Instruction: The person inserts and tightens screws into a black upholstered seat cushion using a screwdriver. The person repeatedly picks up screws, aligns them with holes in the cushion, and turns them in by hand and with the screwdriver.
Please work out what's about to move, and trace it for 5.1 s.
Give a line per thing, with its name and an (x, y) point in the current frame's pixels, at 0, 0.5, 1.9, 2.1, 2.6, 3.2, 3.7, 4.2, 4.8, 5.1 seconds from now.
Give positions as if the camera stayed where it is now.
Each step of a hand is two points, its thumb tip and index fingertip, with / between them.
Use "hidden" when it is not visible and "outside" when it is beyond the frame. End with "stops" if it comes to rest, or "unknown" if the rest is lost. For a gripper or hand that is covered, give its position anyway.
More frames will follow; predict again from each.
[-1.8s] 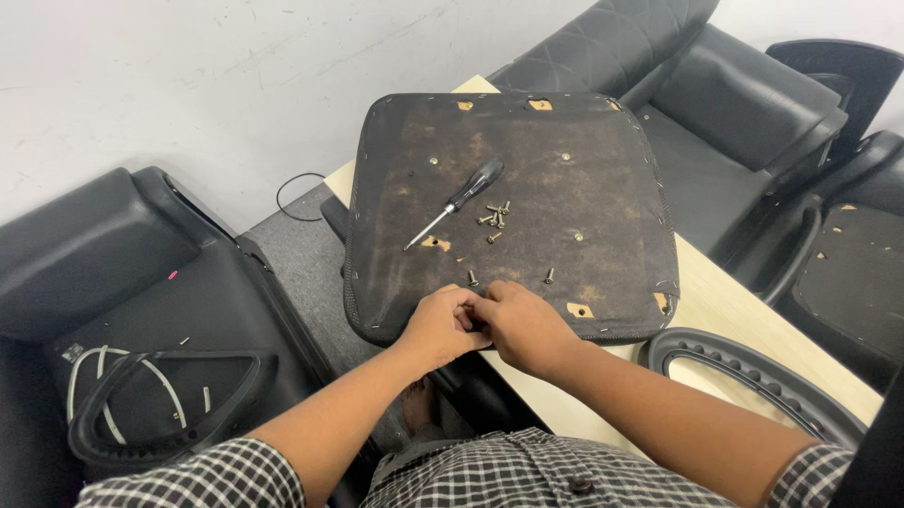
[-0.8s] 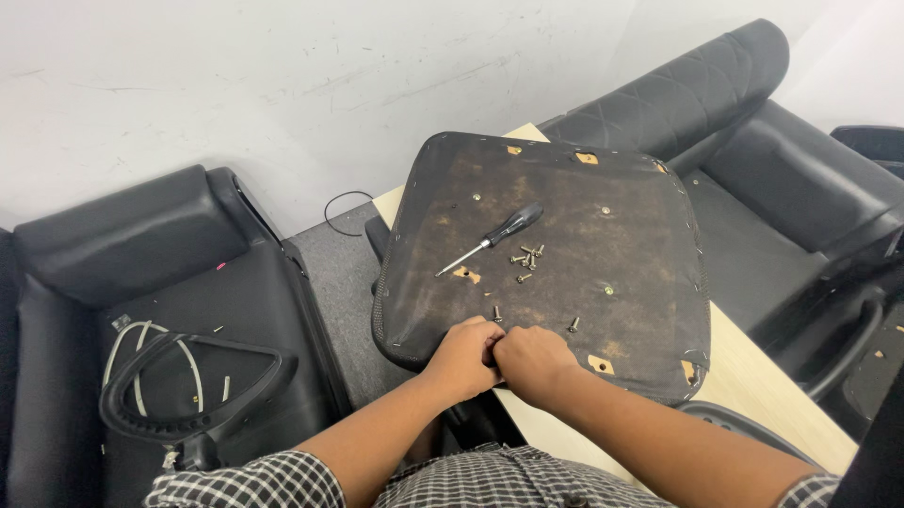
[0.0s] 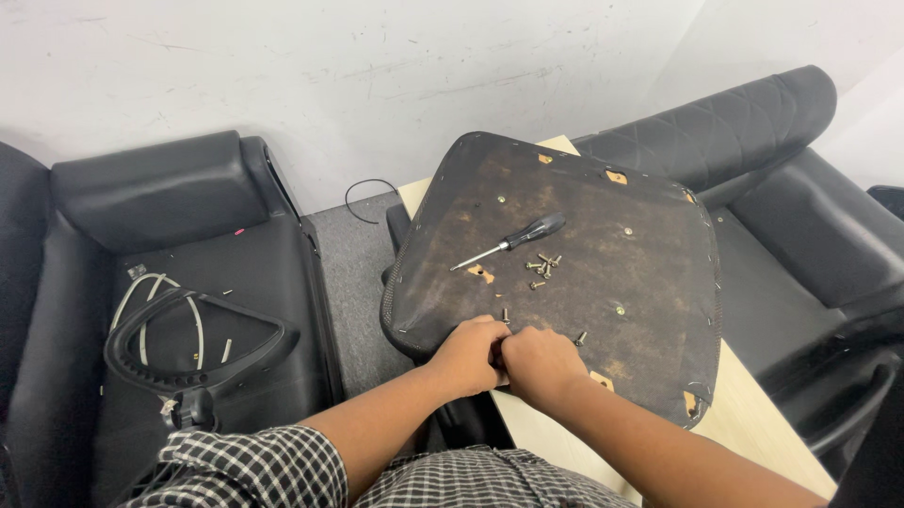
long brass screw: hidden hidden hidden (567, 302) (571, 280) stops
short brass screw: (506, 315) (506, 315) (506, 315) (506, 315) (511, 326) (530, 310) (515, 303) (494, 317) (497, 283) (491, 272)
short brass screw: (581, 337) (581, 337) (581, 337) (581, 337) (581, 337) (581, 337) (581, 337) (581, 337) (559, 307) (548, 291)
left hand: (506, 379)/(507, 351) (509, 385)/(507, 352) (509, 341)/(513, 336) (499, 323)/(499, 319) (504, 336)/(506, 333) (523, 320)/(528, 315) (518, 333)/(518, 310) (498, 332)/(491, 330) (506, 291)/(501, 309) (502, 275)/(500, 295)
right hand: (515, 374)/(521, 370) (526, 379)/(520, 368) (534, 352)/(532, 342) (576, 313)/(577, 303) (609, 326)/(604, 316) (540, 321)/(536, 311) (526, 320)/(525, 308) (507, 335)/(499, 330) (566, 341)/(565, 335) (570, 346)/(562, 335)

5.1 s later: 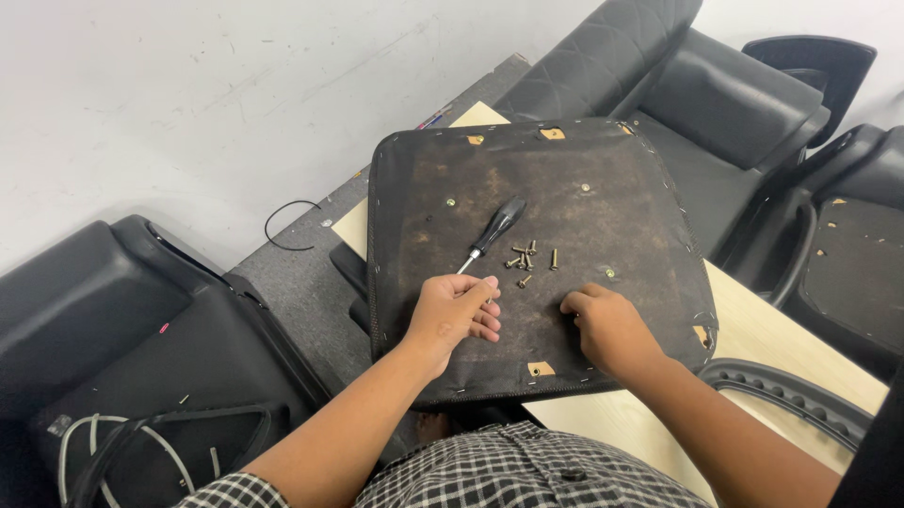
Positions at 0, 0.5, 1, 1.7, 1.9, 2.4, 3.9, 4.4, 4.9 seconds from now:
black-handled screwdriver: (479, 248) (479, 248) (479, 248) (479, 248) (479, 248) (487, 253) (551, 269) (558, 287) (586, 311)
short brass screw: (493, 294) (513, 272) (517, 264) (518, 262) hidden hidden hidden hidden hidden
short brass screw: (549, 285) (523, 267) (527, 264) (539, 277) (519, 275) (464, 280) (472, 312) (480, 326) (483, 334)
left hand: (494, 281)/(497, 299) (505, 266)/(515, 262) (512, 257)/(521, 254) (509, 268)/(508, 257) (517, 283)/(517, 274) (472, 284)/(475, 284) (478, 320)/(471, 305) (484, 331)/(480, 318) (495, 337)/(486, 321)
right hand: (577, 317)/(565, 308) (538, 271)/(529, 256) (535, 268)/(527, 253) (549, 276)/(543, 271) (529, 277)/(522, 272) (526, 231)/(500, 226) (583, 238)/(599, 219) (582, 262)/(598, 237) (614, 289)/(632, 266)

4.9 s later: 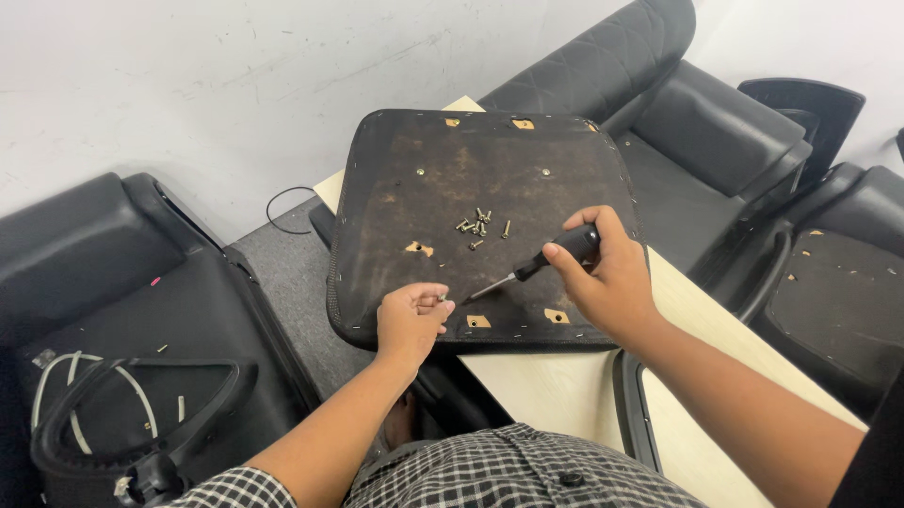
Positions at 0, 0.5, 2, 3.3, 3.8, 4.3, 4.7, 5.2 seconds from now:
black-handled screwdriver: (525, 271) (557, 281) (562, 286) (560, 287) (563, 284) (538, 290) (512, 296) (502, 290)
short brass screw: (441, 298) (466, 315) hidden (478, 318) stops
left hand: (452, 302)/(447, 288) (475, 320)/(474, 305) (468, 315)/(466, 308) (477, 320)/(483, 315) stops
right hand: (549, 250)/(569, 232) (582, 259)/(604, 244) (580, 268)/(600, 251) (579, 273)/(596, 254) (581, 271)/(594, 251) (545, 288)/(556, 258) (522, 280)/(510, 272) (492, 271)/(507, 258)

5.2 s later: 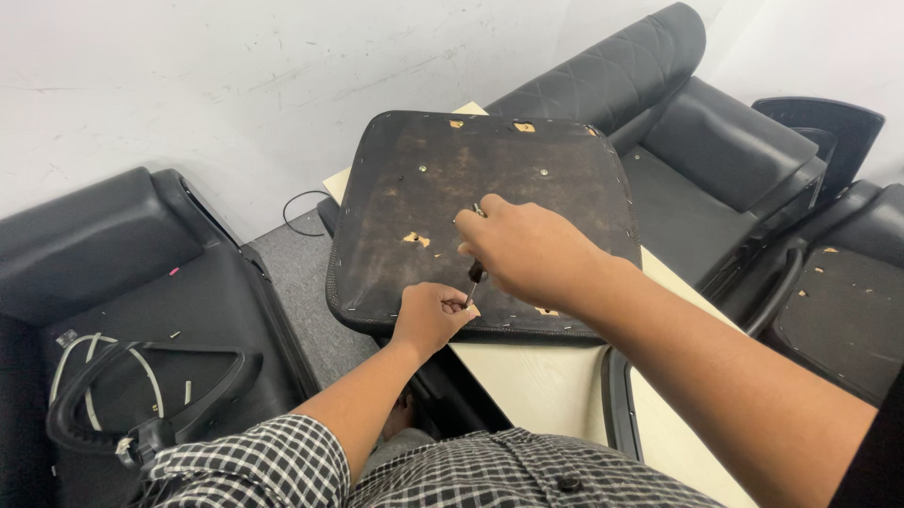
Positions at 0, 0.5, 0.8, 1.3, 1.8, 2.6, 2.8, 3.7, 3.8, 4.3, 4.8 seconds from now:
black-handled screwdriver: (477, 270) (503, 266) (516, 268) (501, 267) (481, 268) (487, 263) (503, 255) (536, 260) (532, 266) (516, 333) (510, 350)
right hand: (472, 255)/(488, 244) (510, 239)/(523, 238) (538, 236)/(544, 241) (531, 261)/(511, 239) (493, 260)/(472, 246) (491, 249)/(484, 237) (518, 229)/(516, 223) (578, 258)/(573, 254) (570, 278)/(569, 269) (527, 353)/(542, 347) (519, 379)/(529, 381)

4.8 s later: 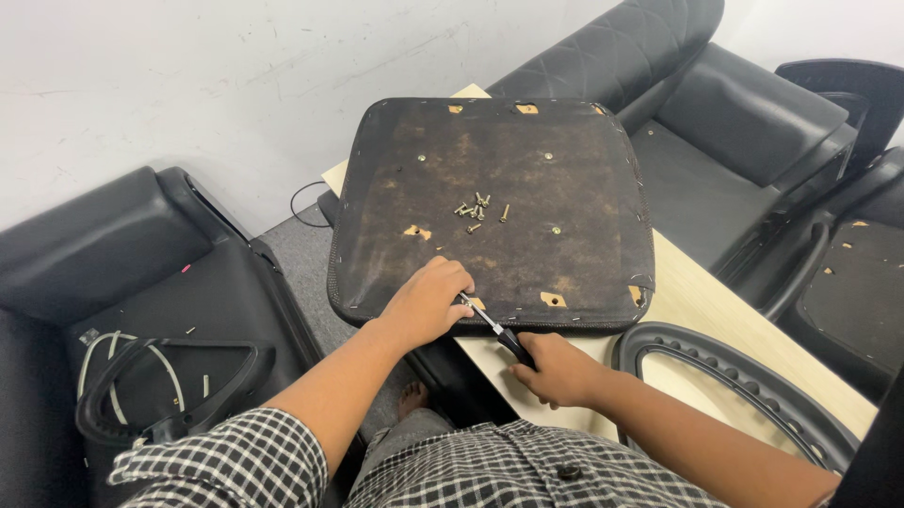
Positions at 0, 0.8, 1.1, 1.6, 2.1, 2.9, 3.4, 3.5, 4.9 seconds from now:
black-handled screwdriver: (508, 340) (514, 336) (514, 335) (517, 336) (523, 331) (541, 307) (504, 256) (501, 255) (491, 258)
left hand: (471, 315)/(466, 296) (458, 313)/(473, 308) (466, 313)/(479, 303) (482, 321)/(467, 306) (479, 309)/(463, 300) (470, 300)/(458, 310) (469, 314)/(458, 312) (465, 315)/(457, 311) (459, 334)/(447, 303)
right hand: (518, 369)/(529, 370) (503, 370)/(534, 368) (501, 348)/(529, 370) (504, 340)/(541, 366) (515, 343)/(540, 367) (535, 323)/(569, 342) (517, 278)/(518, 254) (497, 293)/(499, 272) (471, 310)/(477, 308)

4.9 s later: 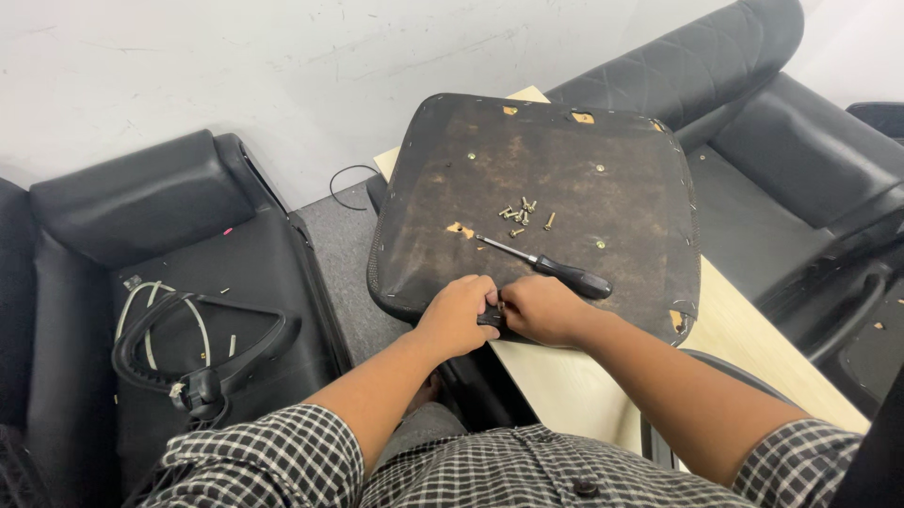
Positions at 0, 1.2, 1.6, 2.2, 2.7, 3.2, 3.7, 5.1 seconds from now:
left hand: (495, 336)/(487, 304) (491, 327)/(489, 304) (505, 344)/(481, 316) (491, 348)/(470, 325) (496, 349)/(460, 333) (497, 343)/(464, 329) stops
right hand: (510, 314)/(516, 313) (513, 317)/(511, 303) (505, 317)/(513, 303) (490, 321)/(502, 310) (498, 335)/(513, 333) (502, 331)/(514, 329) (500, 319)/(513, 321) (509, 335)/(516, 332)

